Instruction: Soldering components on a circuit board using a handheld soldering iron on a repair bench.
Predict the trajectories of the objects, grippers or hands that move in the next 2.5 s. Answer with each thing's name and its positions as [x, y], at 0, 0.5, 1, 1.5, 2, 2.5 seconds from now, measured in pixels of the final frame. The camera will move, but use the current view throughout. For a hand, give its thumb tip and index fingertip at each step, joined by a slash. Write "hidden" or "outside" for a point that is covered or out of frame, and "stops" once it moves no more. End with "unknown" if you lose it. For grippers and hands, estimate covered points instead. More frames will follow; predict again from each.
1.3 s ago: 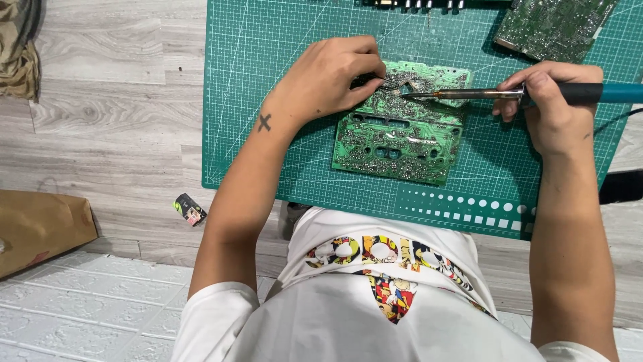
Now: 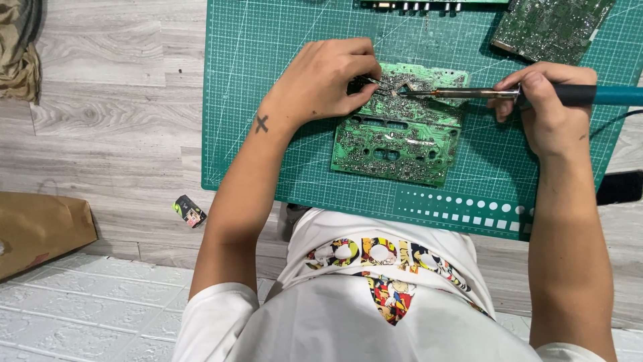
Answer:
left hand: [374, 80]/[372, 78] [376, 79]/[370, 77] [365, 72]/[367, 72] [362, 73]/[366, 70] [355, 72]/[363, 70] [361, 73]/[361, 71]

